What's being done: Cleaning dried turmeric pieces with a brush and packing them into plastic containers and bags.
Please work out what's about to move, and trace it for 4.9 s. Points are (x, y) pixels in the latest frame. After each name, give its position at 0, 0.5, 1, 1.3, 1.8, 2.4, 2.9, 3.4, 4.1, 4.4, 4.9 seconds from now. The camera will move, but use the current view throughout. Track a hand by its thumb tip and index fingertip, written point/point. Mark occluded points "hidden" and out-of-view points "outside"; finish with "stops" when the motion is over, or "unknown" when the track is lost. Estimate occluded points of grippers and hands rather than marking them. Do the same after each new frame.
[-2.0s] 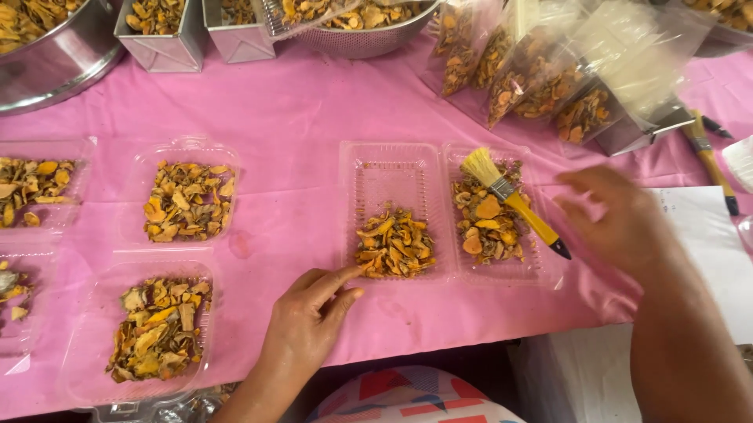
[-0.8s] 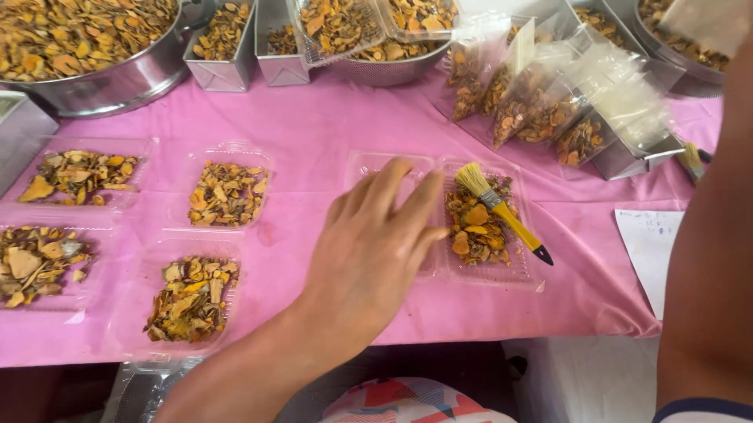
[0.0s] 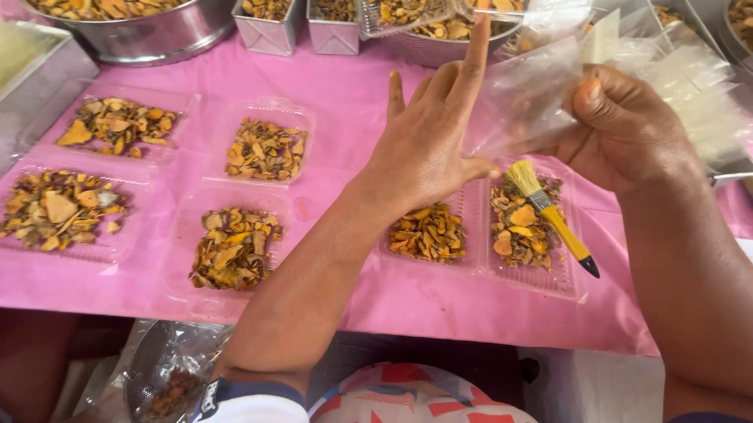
small clear plastic bag: (529, 100) (510, 134) (509, 149) (511, 147) (505, 138) (509, 126) (496, 114) (499, 130) (420, 142) (420, 152) (415, 172)
left hand: (506, 179)/(479, 22) (489, 185)/(474, 70) (473, 117)/(445, 139) (480, 124)/(456, 144) (474, 119)/(450, 140) (478, 131)/(468, 138) (468, 122)/(450, 135) (474, 143)/(457, 122) (423, 165)/(466, 71) (382, 170)/(427, 81) (387, 199)/(424, 101)
right hand: (582, 96)/(572, 102) (522, 139)/(532, 141) (539, 147)/(528, 124) (529, 145)/(518, 140) (530, 134)/(534, 110) (544, 98)/(560, 99) (525, 120)/(545, 102) (540, 130)/(532, 135) (492, 129)/(453, 115) (503, 164)/(492, 155) (450, 242)/(420, 227)

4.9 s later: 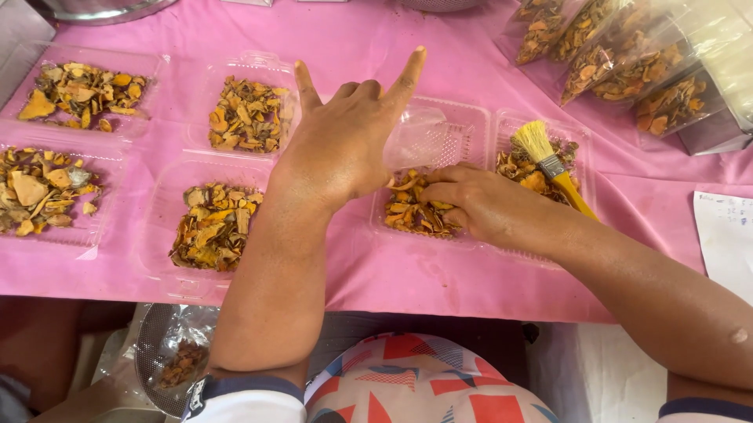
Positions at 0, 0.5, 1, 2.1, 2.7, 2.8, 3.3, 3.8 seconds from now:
small clear plastic bag: (412, 139) (407, 144) (404, 170) (408, 170) (408, 155) (409, 154) (415, 145) (435, 120)
handful of dried turmeric pieces: (438, 200) (467, 177) (447, 128) (451, 125) (457, 116) (459, 113) (448, 135) (457, 148)
left hand: (381, 170)/(420, 53) (424, 168)/(414, 57) (410, 188)/(437, 63) (420, 110)/(437, 101) (422, 80)/(433, 83) (421, 77)/(432, 77) (424, 72)/(434, 73) (429, 49)/(436, 50)
right hand: (453, 214)/(419, 199) (457, 193)/(437, 177) (449, 149)/(426, 124) (466, 146)/(452, 104) (448, 140)/(454, 101) (448, 137)/(454, 107) (462, 122)/(452, 105) (467, 50)/(477, 65)

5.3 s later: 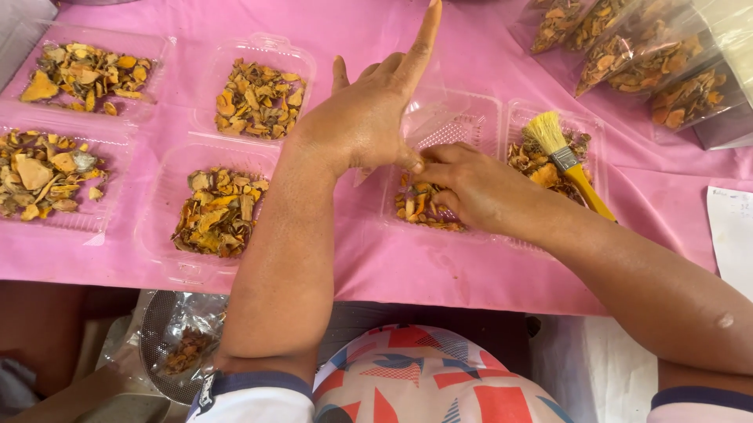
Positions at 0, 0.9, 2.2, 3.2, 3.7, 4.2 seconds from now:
small clear plastic bag: (414, 127) (408, 131) (408, 125) (400, 132) (392, 138) (397, 138)
handful of dried turmeric pieces: hidden hidden (466, 193) (504, 105) (460, 110) (452, 109)
left hand: (417, 177)/(434, 10) (428, 189)/(423, 3) (400, 165)/(420, 77) (390, 170)/(422, 41) (398, 167)/(427, 38) (401, 167)/(429, 38)
right hand: (437, 201)/(410, 182) (493, 138)/(459, 100) (467, 209)/(438, 168) (492, 113)/(478, 93) (470, 114)/(434, 104) (437, 112)/(442, 97)

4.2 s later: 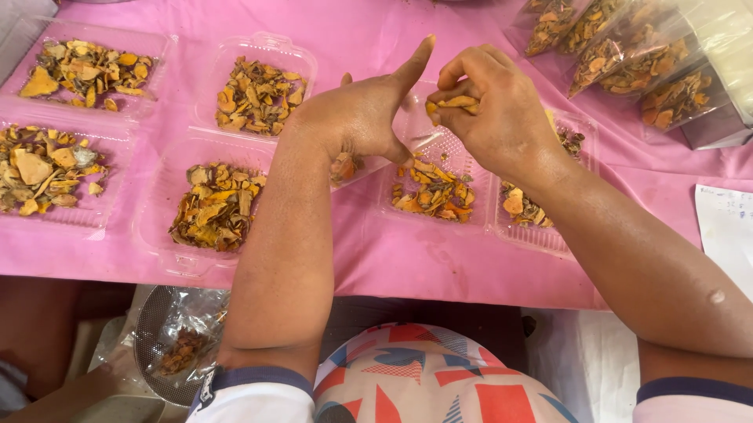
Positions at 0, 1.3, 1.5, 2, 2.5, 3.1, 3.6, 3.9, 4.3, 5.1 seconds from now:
small clear plastic bag: (398, 135) (390, 149) (389, 148) (387, 151) (427, 123) (428, 114) (426, 109) (438, 109) (451, 91) (475, 57)
handful of dried turmeric pieces: (452, 106) (444, 140) (439, 144) (432, 149) (494, 115) (493, 89) (464, 107) (435, 113) (442, 104) (445, 87)
left hand: (402, 163)/(429, 38) (411, 172)/(432, 41) (416, 172)/(435, 42) (419, 174)/(441, 43) (425, 183)/(433, 25) (415, 164)/(448, 17) (423, 166)/(440, 11) (430, 158)/outside (464, 143)/outside (455, 32)/(440, 33)
right hand: (438, 109)/(443, 95) (429, 139)/(424, 124) (424, 142)/(415, 126) (416, 144)/(410, 136) (475, 104)/(474, 97) (476, 79)/(492, 59) (464, 100)/(449, 53) (495, 70)/(476, 50) (482, 69)/(481, 75) (500, 160)/(507, 149)

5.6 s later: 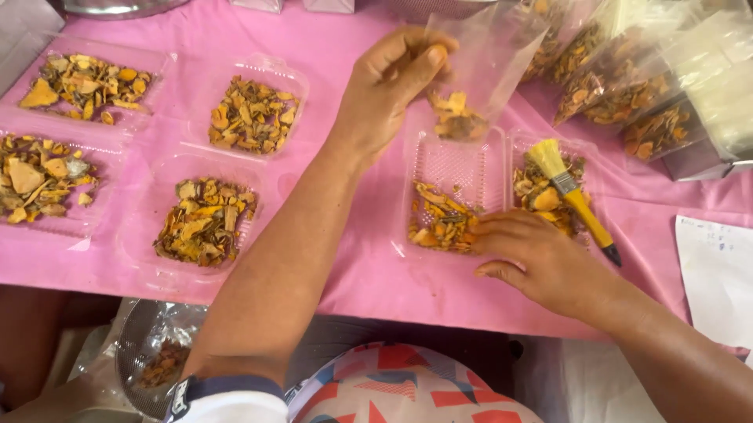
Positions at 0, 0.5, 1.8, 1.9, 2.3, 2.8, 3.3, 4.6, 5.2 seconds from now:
small clear plastic bag: (476, 76) (477, 58) (452, 118) (438, 133) (437, 151) (432, 155) stops
handful of dried turmeric pieces: hidden hidden hidden hidden hidden hidden hidden (450, 219) (521, 147)
left hand: (438, 60)/(449, 50) (441, 76)/(453, 59) (455, 176)/(450, 55) (446, 187)/(440, 65) (433, 185)/(431, 86) (442, 191)/(433, 92) (430, 218)/(430, 90) (433, 232)/(415, 81) (423, 227)/(409, 78)
right hand: (485, 262)/(479, 243) (502, 52)/(489, 58) (473, 123)/(445, 110) (455, 132)/(425, 119) (472, 157)/(474, 105) (465, 146)/(446, 130) (475, 138)/(445, 173) (489, 232)/(436, 223) (534, 172)/(518, 145)

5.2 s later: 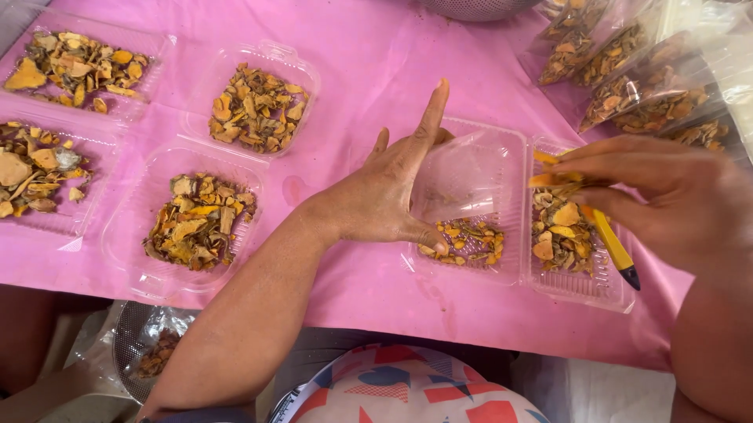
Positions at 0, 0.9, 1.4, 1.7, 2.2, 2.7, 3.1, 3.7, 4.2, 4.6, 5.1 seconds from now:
small clear plastic bag: (456, 176) (455, 182) (457, 181) (456, 181) (457, 186) (461, 189) (461, 192) (459, 195) (457, 190) (458, 162) (448, 158)
handful of dried turmeric pieces: (555, 172) (554, 163) (511, 163) (529, 159) (505, 159) (526, 174) (522, 188) (493, 170) (457, 185) (430, 196) hidden
left hand: (438, 248)/(435, 89) (446, 249)/(439, 93) (444, 248)/(441, 93) (446, 250)/(441, 92) (449, 248)/(444, 95) (450, 246)/(443, 96) (455, 254)/(446, 98) (456, 259)/(452, 99) (461, 248)/(450, 94) (444, 225)/(431, 75) (462, 213)/(399, 59)
right hand: (567, 200)/(552, 170) (569, 184)/(539, 160) (571, 164)/(523, 140) (571, 157)/(548, 137) (524, 165)/(508, 142) (534, 184)/(514, 164) (521, 191)/(499, 175) (478, 181)/(478, 154) (489, 180)/(465, 159) (489, 136)/(464, 103) (462, 236)/(444, 191)

